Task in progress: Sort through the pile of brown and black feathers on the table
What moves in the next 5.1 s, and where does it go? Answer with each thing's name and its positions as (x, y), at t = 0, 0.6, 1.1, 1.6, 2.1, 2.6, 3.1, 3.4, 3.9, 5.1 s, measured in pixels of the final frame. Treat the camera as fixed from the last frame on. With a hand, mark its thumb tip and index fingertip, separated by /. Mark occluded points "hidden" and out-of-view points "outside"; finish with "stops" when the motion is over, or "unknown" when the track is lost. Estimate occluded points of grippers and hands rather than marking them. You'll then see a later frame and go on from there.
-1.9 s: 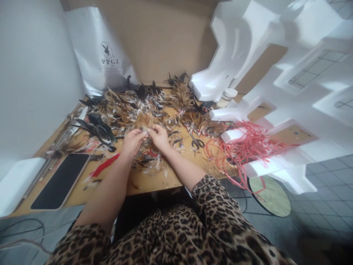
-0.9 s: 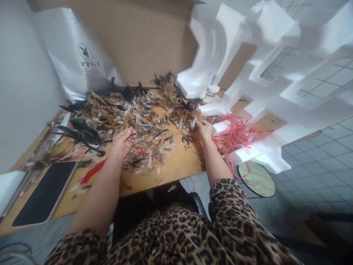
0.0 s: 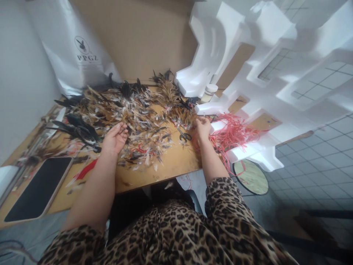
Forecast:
bunch of tan and white feathers: hidden hidden hidden (135, 130) (136, 130) (135, 128) (132, 125) (128, 121) (130, 124) (119, 122)
left hand: (121, 127)/(122, 125) (114, 124)/(115, 124) (125, 127)/(124, 125) (133, 131)/(133, 129) (134, 134)/(134, 133) (127, 131)/(127, 129) (134, 133)/(133, 132) (132, 130)/(130, 129) (135, 132)/(135, 131) (124, 127)/(123, 127)
right hand: (197, 120)/(199, 119) (156, 127)/(156, 129) (141, 134)/(139, 135) (142, 130)/(140, 130) (143, 128)/(141, 127) (142, 126)/(140, 125) (141, 127)/(139, 124) (141, 122)/(141, 124) (137, 127)/(140, 131) (145, 127)/(145, 129)

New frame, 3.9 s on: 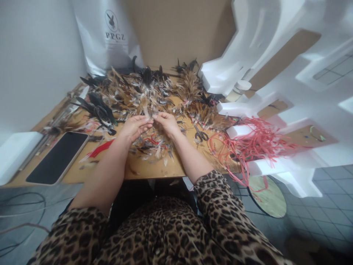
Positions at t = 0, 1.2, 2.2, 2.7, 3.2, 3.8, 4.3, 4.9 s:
bunch of tan and white feathers: (147, 111) (136, 107) (135, 107) (140, 107) (142, 105) (147, 110) (149, 113) (151, 113)
left hand: (150, 121)/(150, 119) (141, 114)/(140, 114) (139, 114)/(138, 114) (146, 117)/(145, 117) (147, 117)/(145, 116) (150, 121)/(148, 120) (151, 124)/(150, 123) (152, 123)/(151, 123)
right hand: (153, 115)/(156, 120) (161, 118)/(161, 119) (166, 123)/(165, 124) (158, 117)/(159, 118) (154, 124)/(156, 125) (157, 128)/(157, 129) (158, 123)/(159, 124) (152, 122)/(154, 122)

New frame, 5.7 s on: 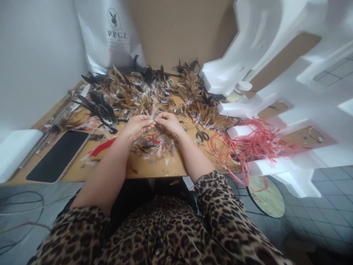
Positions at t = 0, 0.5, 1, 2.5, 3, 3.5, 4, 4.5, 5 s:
bunch of tan and white feathers: (154, 112) (155, 114) (154, 112) (152, 115) (146, 108) (148, 107) (148, 104) (148, 107) (154, 111)
right hand: (155, 119)/(157, 121) (155, 121)/(160, 122) (154, 121)/(159, 121) (158, 116)/(159, 118) (162, 129)/(164, 130) (161, 126)/(159, 126) (157, 113)/(157, 121) (157, 113)/(162, 118) (154, 116)/(158, 119)

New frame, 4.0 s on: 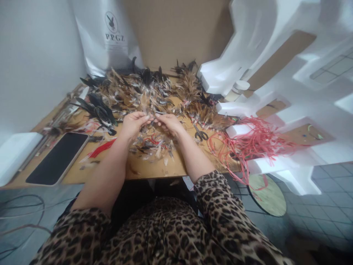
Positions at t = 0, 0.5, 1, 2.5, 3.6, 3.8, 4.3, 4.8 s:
bunch of tan and white feathers: (146, 105) (146, 108) (152, 112) stops
left hand: (151, 118)/(148, 117) (150, 119)/(151, 119) (153, 122)/(154, 121) (152, 122)/(151, 121) (149, 121)/(150, 120) (150, 121)/(151, 120) stops
right hand: (155, 113)/(156, 121) (156, 114)/(160, 118) (153, 117)/(156, 120) (157, 115)/(159, 117) (156, 116)/(158, 114) (155, 116)/(157, 116) (151, 119)/(154, 118) (152, 117)/(154, 119)

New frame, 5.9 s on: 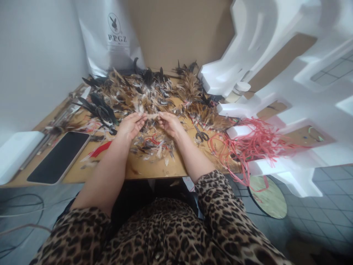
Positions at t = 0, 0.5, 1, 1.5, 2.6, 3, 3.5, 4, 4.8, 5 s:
bunch of tan and white feathers: (150, 116) (149, 111) (152, 114) (143, 109) (147, 106) (152, 111) (154, 112) (151, 113) (144, 107) (141, 106)
left hand: (143, 115)/(141, 114) (152, 120)/(151, 120) (154, 121)/(152, 122) (146, 117)/(145, 117) (150, 118)/(149, 119) (153, 121)/(152, 121) (154, 123)/(154, 123) (151, 121)/(150, 120) (147, 116)/(146, 116) (145, 115)/(145, 115)
right hand: (159, 113)/(160, 116) (161, 115)/(162, 116) (157, 114)/(158, 116) (162, 115)/(160, 112) (156, 112)/(156, 119) (153, 116)/(156, 119) (153, 117)/(153, 119) (150, 123)/(149, 119) (172, 114)/(172, 113) (171, 107)/(171, 109)

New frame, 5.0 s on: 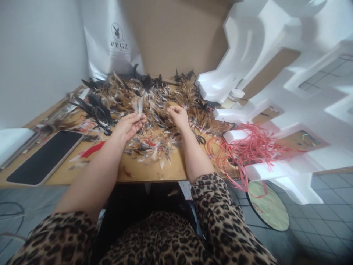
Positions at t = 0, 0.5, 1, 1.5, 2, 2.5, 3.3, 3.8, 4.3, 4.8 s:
bunch of tan and white feathers: (138, 107) (143, 108) (147, 109) (148, 109) (148, 110) (132, 104) (133, 105) (140, 108) (140, 108) (138, 104)
left hand: (142, 116)/(142, 115) (145, 119)/(145, 118) (148, 120)/(147, 120) (148, 120)/(149, 119) (150, 122)/(150, 123) (136, 112)/(135, 113) (138, 114)/(136, 113) (142, 117)/(140, 116) (143, 118)/(142, 116) (141, 113)/(140, 114)
right hand: (168, 109)/(168, 111) (166, 111)/(168, 112) (160, 112)/(160, 113) (151, 115)/(153, 118) (150, 117)/(151, 119) (165, 106)/(165, 108) (154, 102)/(152, 102) (149, 123)/(145, 121) (149, 122)/(145, 121) (150, 117)/(149, 119)

